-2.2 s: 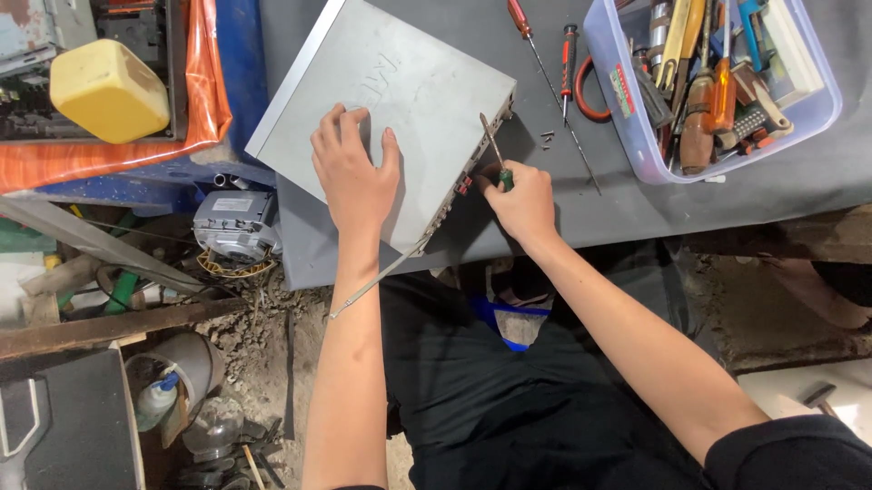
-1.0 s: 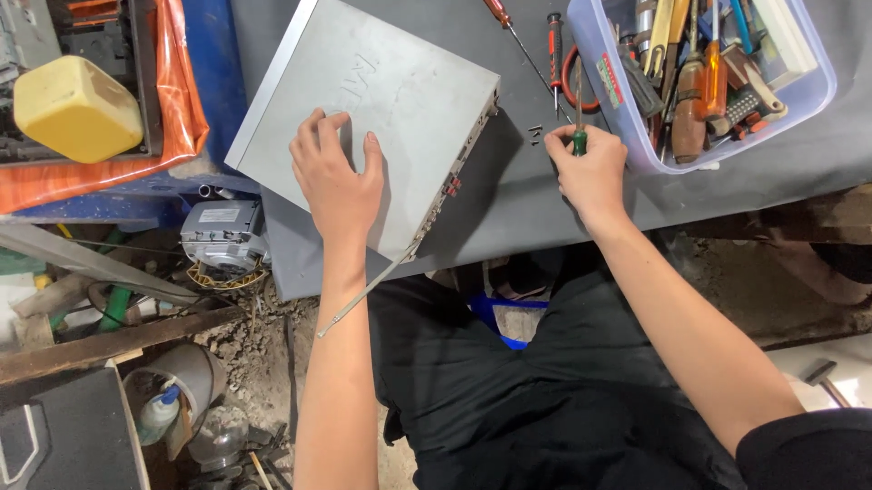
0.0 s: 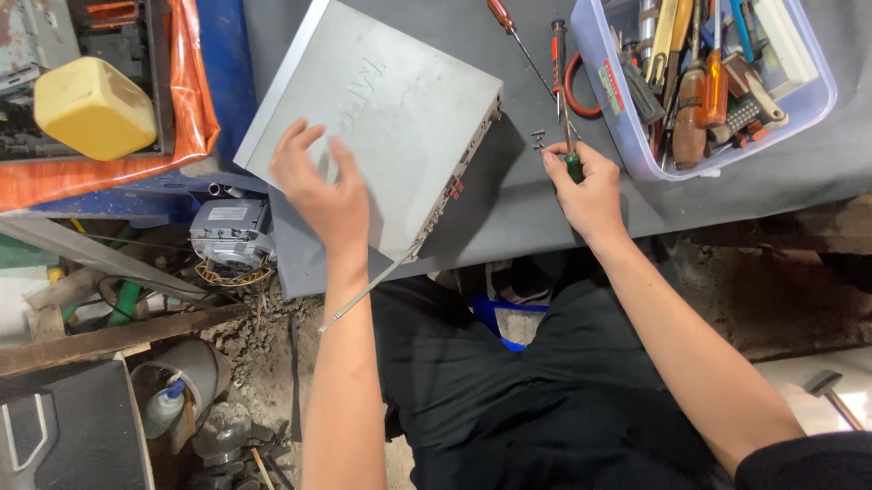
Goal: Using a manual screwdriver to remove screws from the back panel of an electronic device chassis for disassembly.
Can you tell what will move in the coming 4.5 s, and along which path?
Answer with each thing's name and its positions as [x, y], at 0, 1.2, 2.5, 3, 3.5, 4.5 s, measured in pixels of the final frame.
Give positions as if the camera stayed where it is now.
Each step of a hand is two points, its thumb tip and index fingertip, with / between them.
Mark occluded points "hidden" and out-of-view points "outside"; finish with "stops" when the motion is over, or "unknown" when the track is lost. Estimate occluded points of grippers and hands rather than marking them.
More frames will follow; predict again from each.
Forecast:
silver metal electronic device with antenna: [372, 127] [368, 116] [382, 78] [386, 71] [382, 75] [376, 103]
green-handled screwdriver: [571, 147] [547, 159] [546, 72] [539, 77] [536, 67] [532, 125]
left hand: [330, 138]/[325, 129] [319, 141]/[250, 160] [348, 88]/[293, 113] [344, 79]/[305, 96] [334, 100]/[300, 116] [294, 166]/[295, 175]
right hand: [551, 157]/[548, 156] [533, 170]/[533, 173] [518, 79]/[526, 103] [512, 84]/[518, 96] [510, 72]/[513, 91] [509, 132]/[509, 134]

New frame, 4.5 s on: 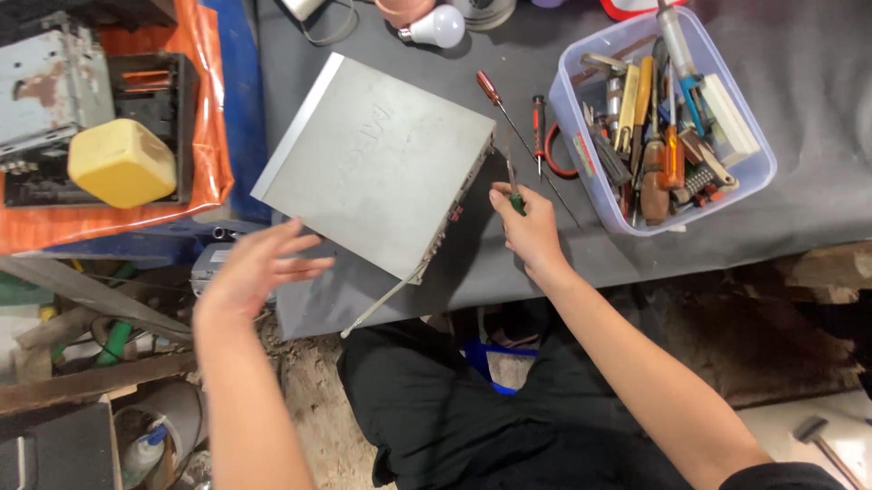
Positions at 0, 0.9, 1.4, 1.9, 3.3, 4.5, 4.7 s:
silver metal electronic device with antenna: [376, 166] [382, 173] [360, 189] [360, 191] [356, 195] [355, 139] [361, 136]
green-handled screwdriver: [514, 186] [485, 203] [463, 197] [512, 198] [469, 88] [485, 88] [502, 113]
left hand: [301, 220]/[299, 226] [318, 175]/[277, 185] [300, 212]/[262, 229] [334, 190]/[296, 172] [307, 266]/[260, 287] [299, 189]/[269, 173] [313, 179]/[280, 162]
right hand: [494, 192]/[493, 193] [452, 202]/[460, 212] [441, 200]/[451, 204] [518, 209]/[513, 206] [438, 111]/[460, 104] [462, 97]/[482, 111] [490, 123]/[503, 138]

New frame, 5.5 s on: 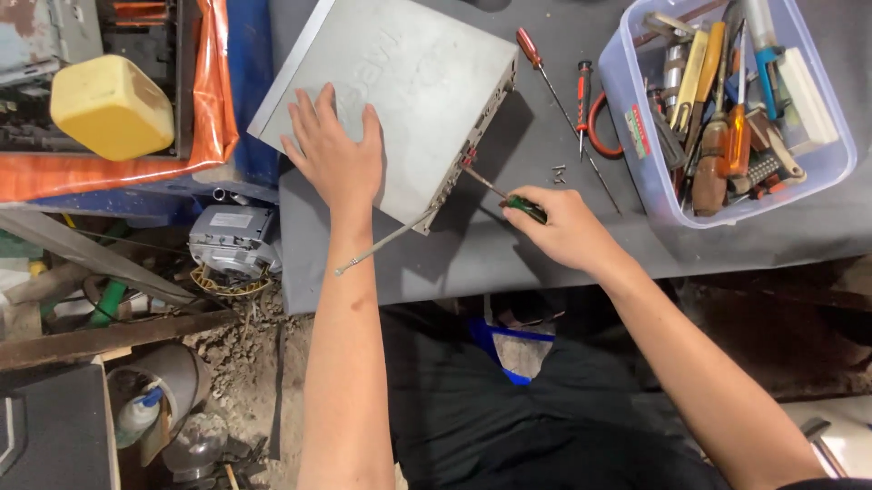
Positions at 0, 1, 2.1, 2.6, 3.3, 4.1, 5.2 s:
green-handled screwdriver: [507, 197] [515, 186] stops
right hand: [508, 211]/[506, 216] [513, 195]/[512, 203] [512, 194]/[511, 200] [512, 193]/[507, 206] [510, 196]/[508, 211] [512, 187]/[502, 211] [513, 191]/[518, 192]

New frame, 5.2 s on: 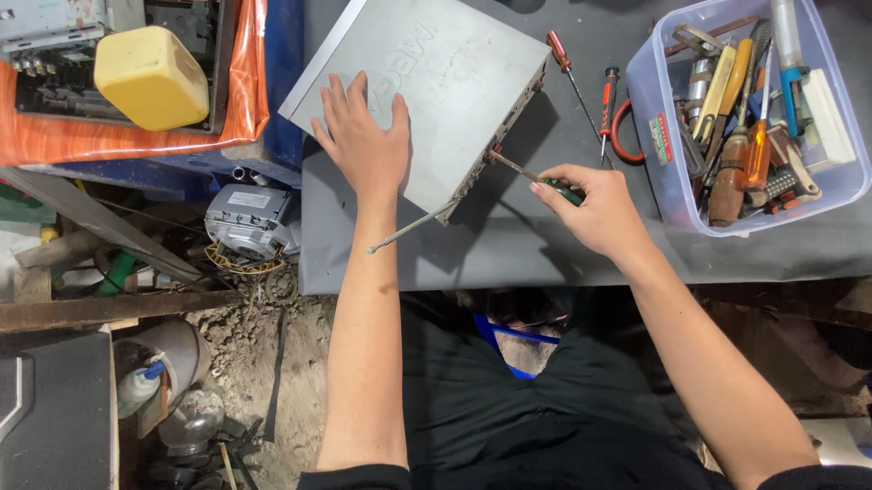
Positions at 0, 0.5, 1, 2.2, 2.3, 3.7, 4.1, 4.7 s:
right hand: [536, 187]/[540, 190] [538, 188]/[537, 191] [537, 187]/[536, 191] [537, 181]/[530, 194] [543, 172]/[532, 191] [544, 180]/[544, 170] [547, 159]/[554, 205] [543, 174]/[547, 192]

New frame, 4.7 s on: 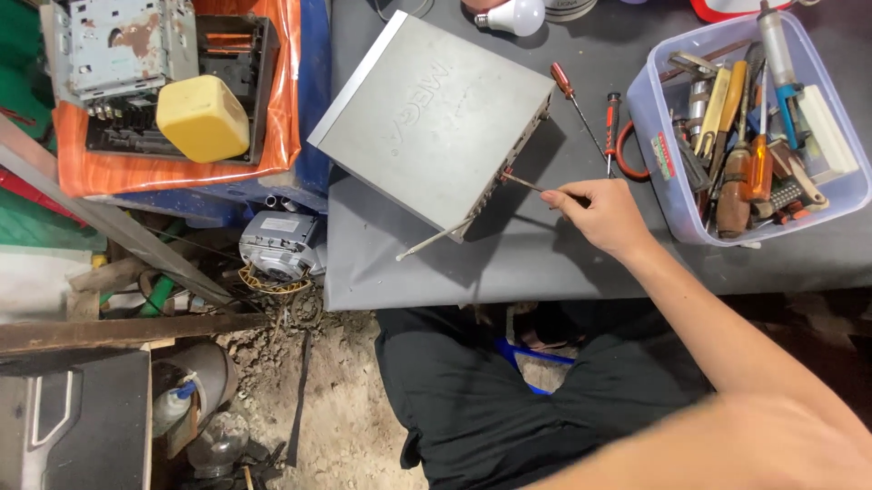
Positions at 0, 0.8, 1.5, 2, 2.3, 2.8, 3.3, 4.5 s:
right hand: [546, 192]/[552, 210] [541, 196]/[545, 224] [539, 201]/[548, 215] [543, 192]/[540, 217] [540, 203]/[543, 213] [537, 190]/[531, 221] [538, 199]/[549, 212] [541, 191]/[546, 221]

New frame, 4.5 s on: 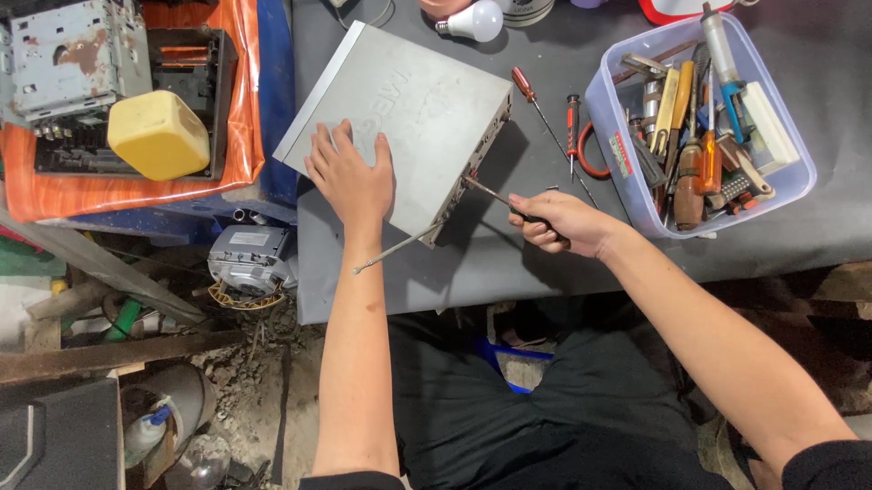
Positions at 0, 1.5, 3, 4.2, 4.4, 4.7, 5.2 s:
right hand: [511, 198]/[517, 227] [502, 196]/[500, 233] [507, 212]/[526, 223] [504, 200]/[524, 226] [513, 202]/[508, 225] stops

